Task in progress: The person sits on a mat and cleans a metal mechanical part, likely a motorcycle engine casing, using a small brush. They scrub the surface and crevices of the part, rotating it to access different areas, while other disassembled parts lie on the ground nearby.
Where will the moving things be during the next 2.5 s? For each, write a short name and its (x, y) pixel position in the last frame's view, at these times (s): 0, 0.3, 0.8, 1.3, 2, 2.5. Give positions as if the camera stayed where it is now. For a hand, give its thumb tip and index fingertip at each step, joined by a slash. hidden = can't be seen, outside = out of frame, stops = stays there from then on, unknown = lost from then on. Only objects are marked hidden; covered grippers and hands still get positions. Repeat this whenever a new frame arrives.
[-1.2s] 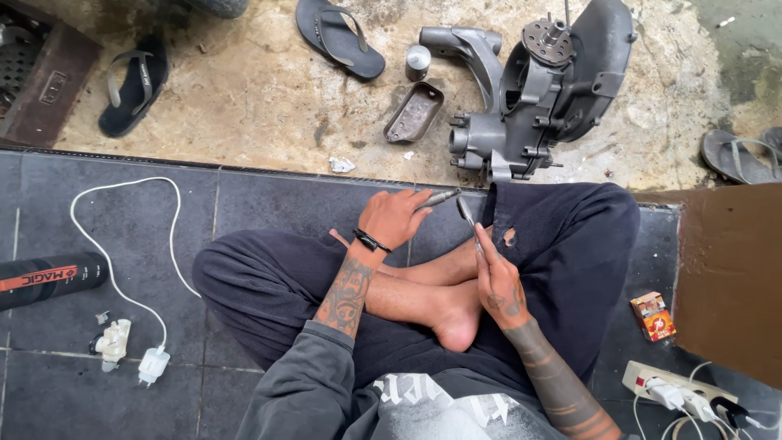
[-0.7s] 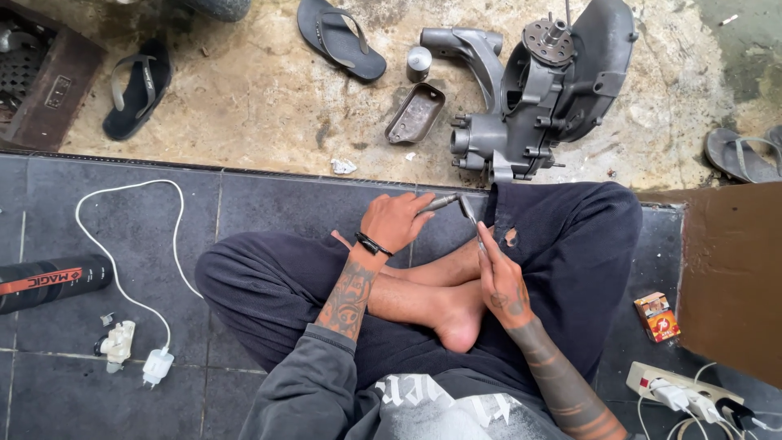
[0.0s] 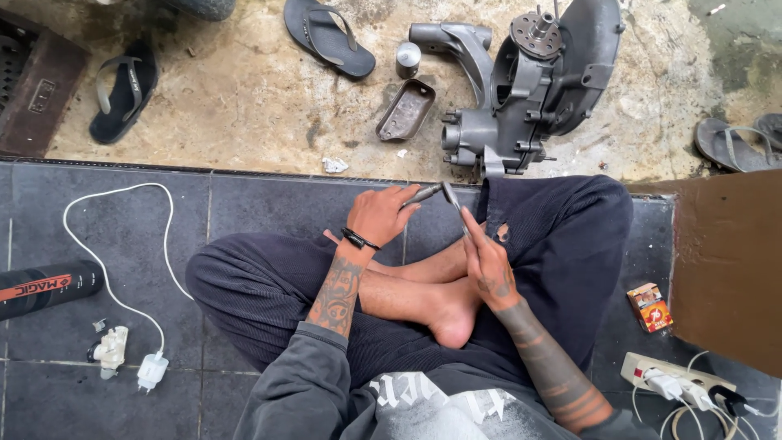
left hand: (418, 205)/(418, 189) (418, 208)/(420, 190) (417, 206)/(418, 190) (417, 206)/(418, 189) (414, 203)/(415, 185) (406, 196)/(405, 176)

